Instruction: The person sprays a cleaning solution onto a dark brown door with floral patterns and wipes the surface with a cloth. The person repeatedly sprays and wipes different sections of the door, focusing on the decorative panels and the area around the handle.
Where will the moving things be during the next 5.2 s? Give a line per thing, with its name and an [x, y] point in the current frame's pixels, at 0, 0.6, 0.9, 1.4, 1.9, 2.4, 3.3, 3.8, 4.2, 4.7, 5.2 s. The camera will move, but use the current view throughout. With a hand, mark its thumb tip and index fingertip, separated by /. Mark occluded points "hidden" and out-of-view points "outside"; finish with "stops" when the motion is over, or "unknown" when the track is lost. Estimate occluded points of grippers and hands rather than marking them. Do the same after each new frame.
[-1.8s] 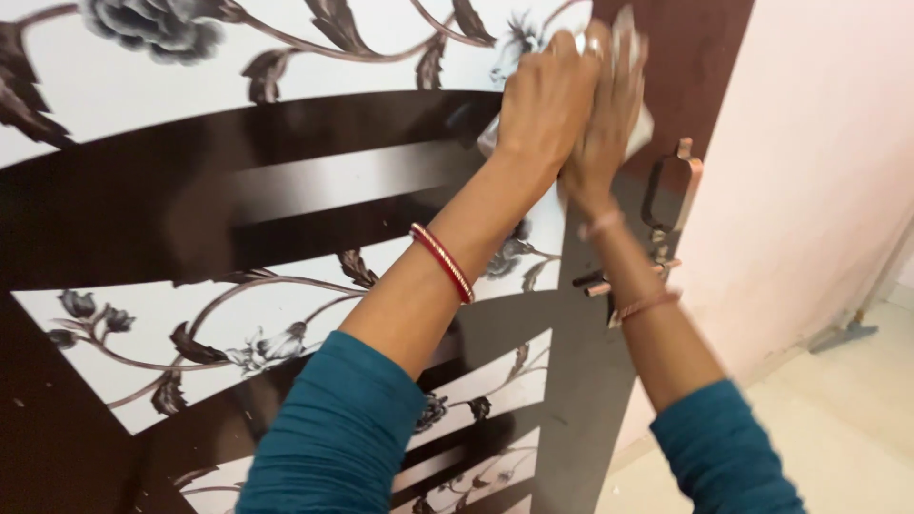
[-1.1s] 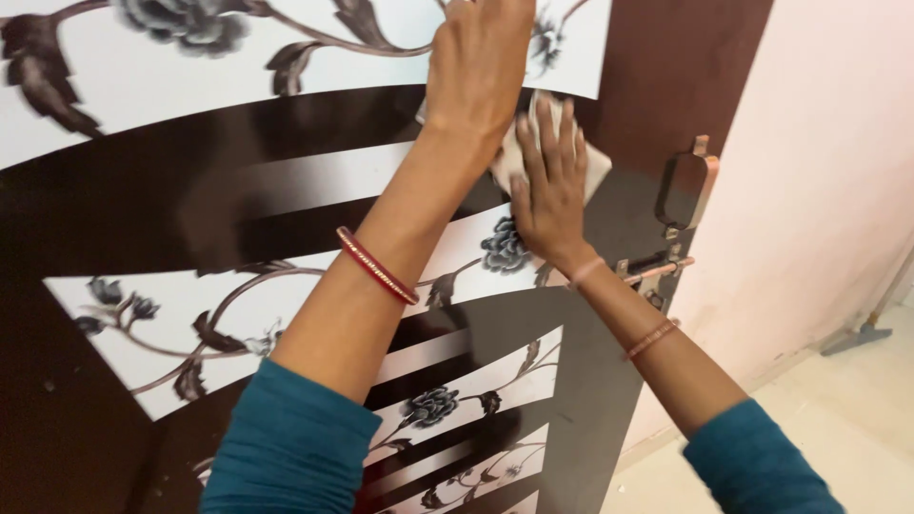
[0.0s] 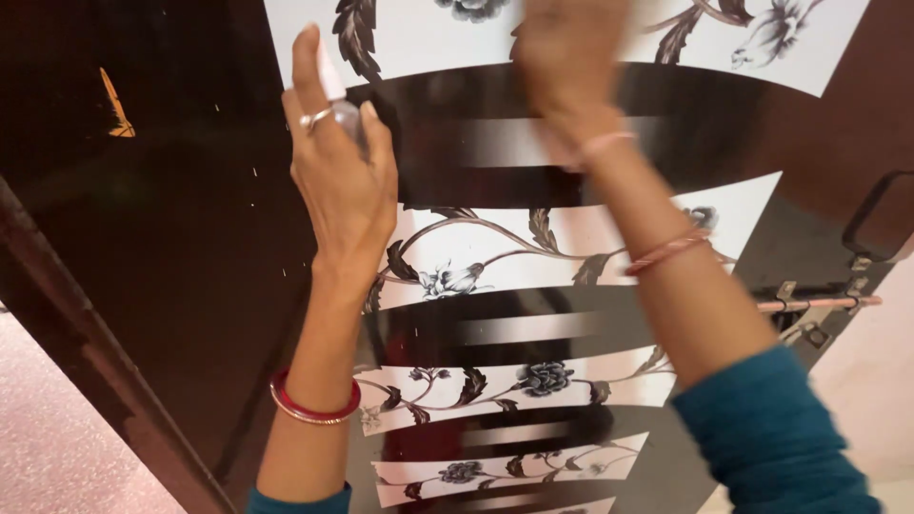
small clear spray bottle with white nozzle: [343, 117] [340, 152] [337, 163] [317, 161] [236, 195] [296, 242] [413, 345] [438, 383] [414, 403] [384, 419] [334, 436]
off-white wiping cloth: [568, 14] [655, 45] [300, 43] [759, 103] [611, 115] [445, 128] [510, 258] [644, 224] [448, 338] [385, 176] [361, 301]
left hand: [368, 117]/[312, 42] [357, 156]/[308, 81] [357, 160]/[304, 97] [328, 160]/[283, 93] [258, 190]/[188, 127] [307, 236]/[267, 179] [423, 337]/[402, 297] [449, 375]/[425, 338] [429, 396]/[396, 361] [396, 410]/[358, 375] [351, 426]/[309, 392]
right hand: outside/[545, 9] [609, 25]/[618, 12] [318, 50]/[309, 35] [705, 76]/[745, 41] unknown

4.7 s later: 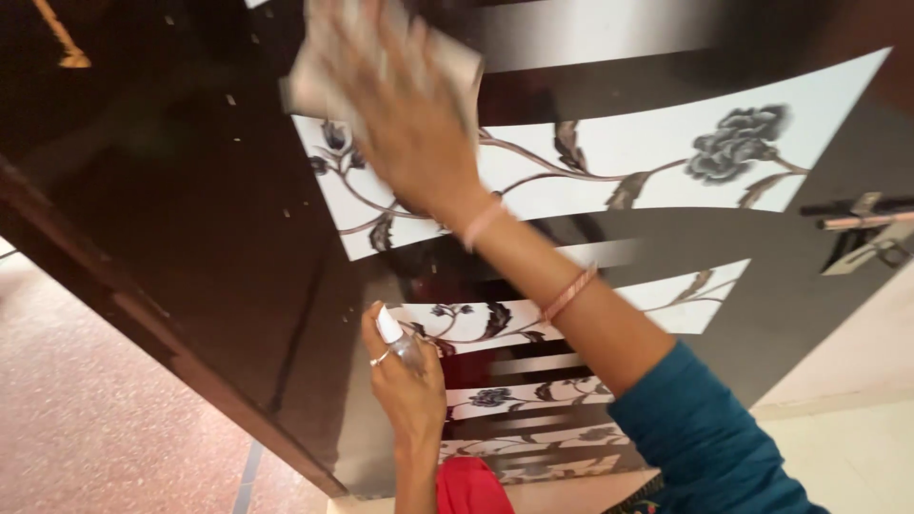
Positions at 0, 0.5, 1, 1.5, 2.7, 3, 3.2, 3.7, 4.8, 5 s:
small clear spray bottle with white nozzle: [406, 350] [355, 369] [308, 341] [227, 201] [171, 263] [196, 318] [209, 342] [297, 388] [334, 415] [332, 414]
off-white wiping cloth: [383, 69] [371, 226] [271, 218] hidden [113, 94] [158, 164] [297, 304] [197, 245] [344, 365] [303, 310]
left hand: [418, 340]/[374, 306] [372, 358]/[324, 326] [327, 328]/[277, 297] [248, 200]/[174, 147] [192, 258]/[116, 218] [212, 303]/[145, 277] [225, 332]/[167, 307] [313, 384]/[269, 357] [346, 409]/[307, 391] [344, 408]/[305, 391]
right hand: [359, 128]/[330, 54] [380, 238]/[326, 215] [291, 228]/[207, 202] outside [134, 135]/[9, 95] [186, 176]/[84, 152] [316, 317]/[251, 310] [211, 257]/[129, 241] [359, 378]/[313, 383] [324, 313]/[266, 313]

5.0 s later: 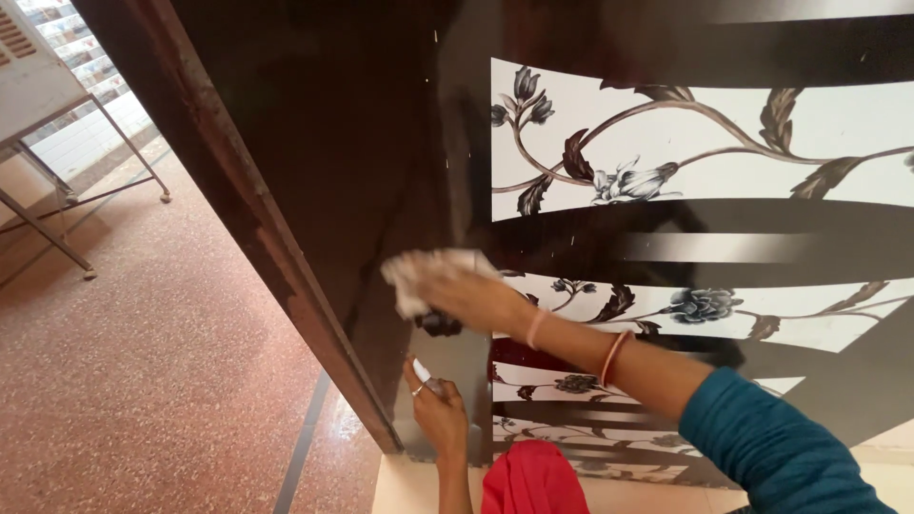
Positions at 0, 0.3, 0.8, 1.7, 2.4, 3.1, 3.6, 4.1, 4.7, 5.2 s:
small clear spray bottle with white nozzle: [431, 387] [433, 383] [459, 366] [478, 366] [545, 352] [557, 368] [588, 374] [645, 333] [632, 364] [715, 317]
off-white wiping cloth: [431, 278] [396, 289] [491, 225] [532, 203] [621, 119] [637, 194] [626, 345] [644, 346] [665, 347] [701, 311]
left hand: [443, 384]/[409, 359] [445, 382]/[411, 357] [469, 365]/[438, 338] [493, 365]/[455, 339] [554, 349]/[525, 310] [570, 364]/[536, 323] [600, 370]/[572, 326] [656, 328]/[640, 287] [644, 360]/[627, 311] [725, 315]/[709, 266]
right hand: [448, 285]/[399, 274] [418, 295]/[364, 286] [506, 241]/[457, 223] [530, 229]/[492, 203] [609, 148]/[573, 110] [612, 214]/[604, 165] [630, 350]/[598, 327] unknown

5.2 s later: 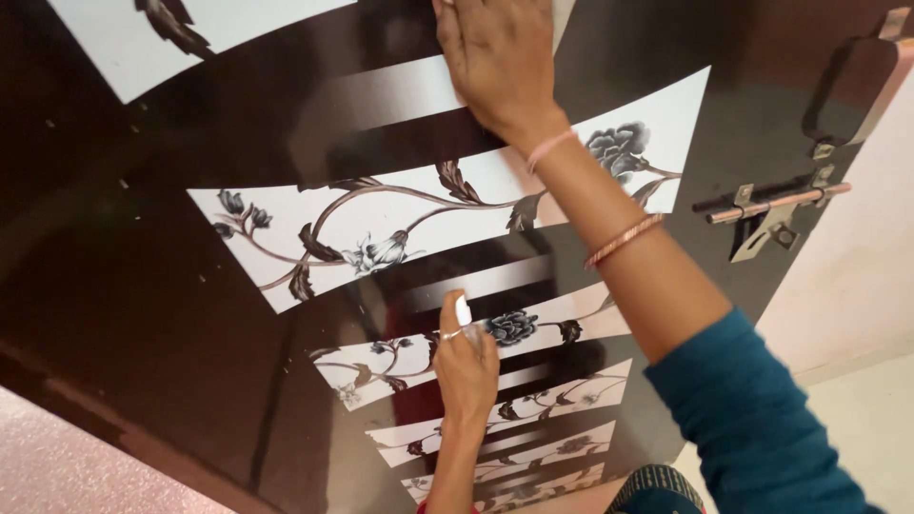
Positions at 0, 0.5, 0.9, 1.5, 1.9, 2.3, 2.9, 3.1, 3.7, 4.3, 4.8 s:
small clear spray bottle with white nozzle: [470, 333] [454, 352] [470, 350] [529, 303] [528, 176] [563, 113] [618, 84] [614, 122] [635, 169] [580, 255] [562, 308]
off-white wiping cloth: [498, 318] [510, 277] [524, 311] [578, 179] [590, 117] [632, 169] [673, 143] [656, 236] [785, 136] [725, 139] [672, 257]
left hand: [478, 328]/[453, 292] [465, 346]/[438, 312] [485, 347]/[458, 305] [536, 304]/[519, 253] [534, 183]/[529, 115] [561, 130]/[565, 36] [619, 101]/outside [613, 143]/[641, 60] [620, 192]/[662, 126] [589, 267]/[598, 212] [564, 313]/[557, 264]

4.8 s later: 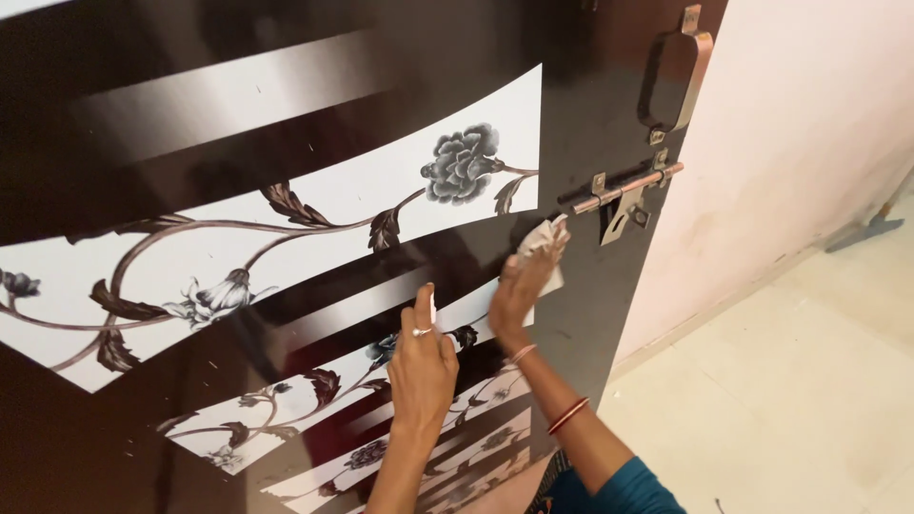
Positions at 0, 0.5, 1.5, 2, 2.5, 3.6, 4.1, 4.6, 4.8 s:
small clear spray bottle with white nozzle: [436, 328] [439, 350] [492, 376] [406, 461] [374, 466] [461, 397] [508, 379] [562, 306] [569, 301]
off-white wiping cloth: [541, 256] [546, 256] [504, 291] [431, 365] [445, 328] [544, 346] [587, 237] [647, 204] [612, 283]
left hand: [439, 333]/[423, 282] [440, 359]/[427, 309] [494, 389]/[492, 359] [417, 458]/[395, 434] [386, 465]/[351, 431] [470, 409]/[452, 367] [514, 393]/[497, 349] [562, 325]/[559, 279] [571, 314]/[567, 268]
right hand: [511, 259]/[537, 233] [521, 266]/[550, 250] [485, 305]/[478, 284] [416, 388]/[414, 361] [426, 356]/[420, 330] [531, 342]/[542, 342] [559, 247]/[590, 232] [654, 217]/[660, 193] [610, 274]/[627, 255]

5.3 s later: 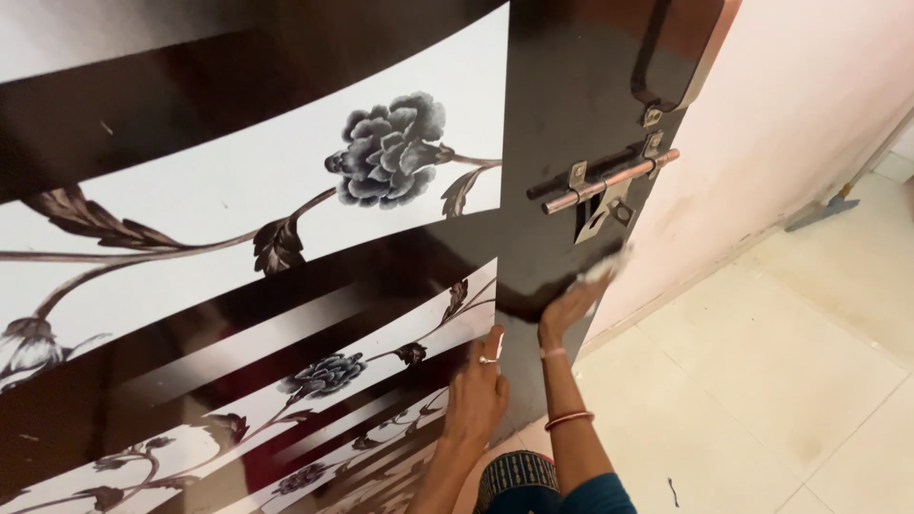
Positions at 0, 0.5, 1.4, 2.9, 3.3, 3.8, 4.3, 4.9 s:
small clear spray bottle with white nozzle: [496, 360] [462, 371] [408, 406] [288, 481] [235, 492] outside outside outside
off-white wiping cloth: [601, 271] [520, 286] [473, 248] [369, 371] [215, 277] [342, 444] [27, 299] [261, 488]
left hand: [498, 378]/[493, 324] [466, 389]/[454, 336] [414, 418]/[395, 368] [305, 487]/[260, 438] [253, 491]/[205, 447] outside/[152, 502] outside/[92, 509] outside
right hand: [578, 284]/[606, 272] [510, 313]/[533, 297] [446, 280]/[471, 244] [369, 397]/[347, 376] [196, 324]/[177, 270] [359, 466]/[319, 459] [36, 364]/outside [267, 500]/[219, 506]

